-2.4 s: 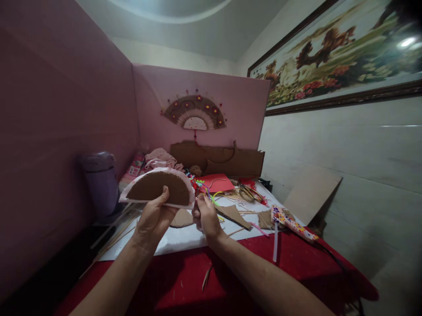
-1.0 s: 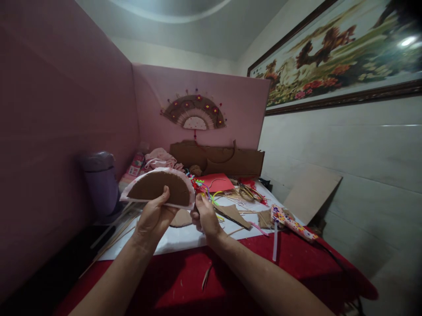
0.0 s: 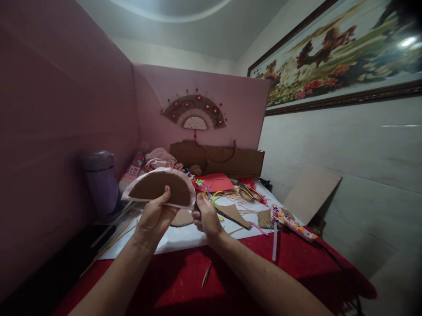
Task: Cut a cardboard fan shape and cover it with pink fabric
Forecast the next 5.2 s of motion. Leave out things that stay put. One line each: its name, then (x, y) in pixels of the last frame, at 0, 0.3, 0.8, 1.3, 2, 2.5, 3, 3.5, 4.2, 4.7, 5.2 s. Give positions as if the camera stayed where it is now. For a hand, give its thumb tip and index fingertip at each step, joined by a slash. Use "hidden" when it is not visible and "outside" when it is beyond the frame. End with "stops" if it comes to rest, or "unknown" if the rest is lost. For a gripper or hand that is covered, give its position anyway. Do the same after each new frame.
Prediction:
semicircular cardboard piece: (160, 187) (161, 187) (162, 188) (163, 188) (173, 190) (176, 193) (177, 192) (172, 192) (170, 190) (184, 185) (191, 207)
pink patterned fabric piece: (162, 169) (163, 170) (164, 170) (167, 170) (174, 170) (176, 172) (176, 171) (173, 172) (172, 170) (182, 168) (177, 206)
small black snips: (198, 206) (198, 207) (198, 207) (202, 200) (211, 191) (209, 193) (209, 194) (211, 191) (215, 191) (213, 188) (218, 188)
left hand: (170, 188)/(167, 175) (171, 188)/(168, 175) (171, 188)/(170, 175) (173, 189)/(172, 176) (176, 190)/(173, 175) (165, 185)/(166, 178) (172, 189)/(172, 180) (168, 187)/(163, 175) (164, 186)/(160, 173) (164, 183)/(166, 169) (173, 190)/(177, 178)
right hand: (198, 189)/(195, 204) (198, 189)/(196, 205) (198, 190)/(194, 204) (204, 186)/(200, 201) (194, 198)/(201, 195) (193, 198)/(201, 198) (192, 198)/(199, 198) (200, 192)/(201, 196) (201, 190)/(201, 195) (199, 194)/(202, 192) (209, 190)/(205, 186)

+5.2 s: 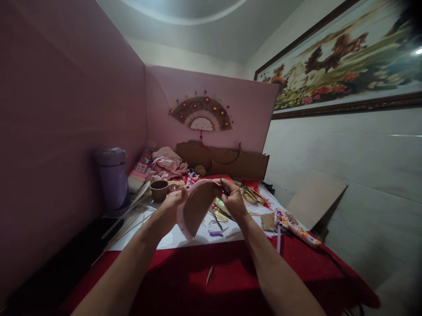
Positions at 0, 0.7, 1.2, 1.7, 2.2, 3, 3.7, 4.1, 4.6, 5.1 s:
semicircular cardboard piece: (198, 205) (196, 198) (203, 197) hidden hidden hidden hidden hidden hidden hidden
pink patterned fabric piece: (185, 204) (190, 182) (184, 198) (185, 194) (183, 191) (199, 208) (191, 198) (166, 181) (171, 181) (174, 181)
small black snips: (224, 188) (217, 191) (226, 185) (218, 188) (208, 192) (231, 186) (221, 193) (205, 201) stops
left hand: (183, 187)/(186, 177) (198, 194)/(199, 185) (186, 183)/(191, 180) (175, 184)/(184, 179) (170, 182)/(180, 176) (193, 191)/(200, 187) (188, 192)/(191, 186) (160, 178)/(161, 169) (164, 181)/(166, 172) (169, 180)/(168, 169)
right hand: (216, 189)/(212, 185) (206, 190)/(210, 191) (213, 185)/(217, 189) unknown

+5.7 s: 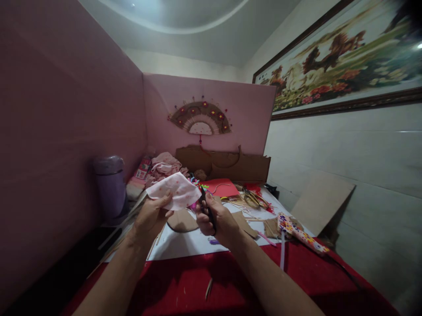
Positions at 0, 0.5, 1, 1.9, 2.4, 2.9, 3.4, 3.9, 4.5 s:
pink patterned fabric piece: (175, 190) (179, 196) (188, 203) (189, 219) (192, 217) (196, 212) (195, 215) (193, 217) (183, 210)
small black snips: (207, 207) (220, 194) (214, 197) (212, 197) (215, 196) (220, 196) (215, 198) (210, 201) (202, 205)
left hand: (174, 194)/(172, 185) (178, 197)/(178, 193) (190, 201)/(194, 192) (188, 204)/(190, 197) (195, 209)/(197, 202) (196, 204)/(196, 203) (201, 214)/(200, 205) (197, 206)/(197, 205) (191, 202)/(188, 202)
right hand: (206, 193)/(199, 209) (208, 190)/(205, 203) (197, 207)/(199, 202) (201, 198)/(200, 204) (200, 201)/(204, 203) (206, 196)/(207, 199) (203, 200)/(203, 203) (199, 202)/(200, 205) (190, 208)/(195, 217)

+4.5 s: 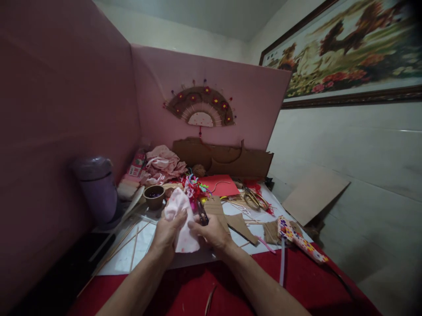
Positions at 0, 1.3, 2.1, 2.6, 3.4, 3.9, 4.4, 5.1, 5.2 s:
pink patterned fabric piece: (182, 219) (162, 208) (156, 206) (157, 205) (157, 204) (158, 204) (157, 204) (162, 205) (162, 205)
small black snips: (202, 215) (204, 223) (195, 240) (194, 237) (195, 235) stops
left hand: (190, 210)/(186, 207) (167, 201)/(165, 202) (159, 199)/(156, 199) (161, 198)/(157, 197) (161, 194)/(156, 191) (162, 195)/(157, 193) (161, 195)/(156, 192) (166, 196)/(162, 193) (168, 196)/(163, 193)
right hand: (189, 220)/(195, 227) (205, 204)/(197, 226) (192, 222)/(187, 245) (192, 221)/(187, 243) (192, 220)/(188, 240) stops

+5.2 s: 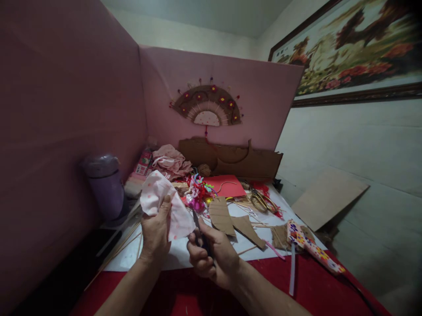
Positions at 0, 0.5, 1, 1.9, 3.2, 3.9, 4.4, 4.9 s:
pink patterned fabric piece: (167, 204) (167, 203) (171, 204) (170, 205) (173, 206) (175, 206) stops
left hand: (173, 195)/(168, 192) (174, 195)/(168, 192) (178, 198)/(173, 196) (180, 197)/(173, 196) (182, 199)/(175, 195) (185, 200)/(179, 198) (185, 199)/(180, 196) (188, 205)/(181, 202)

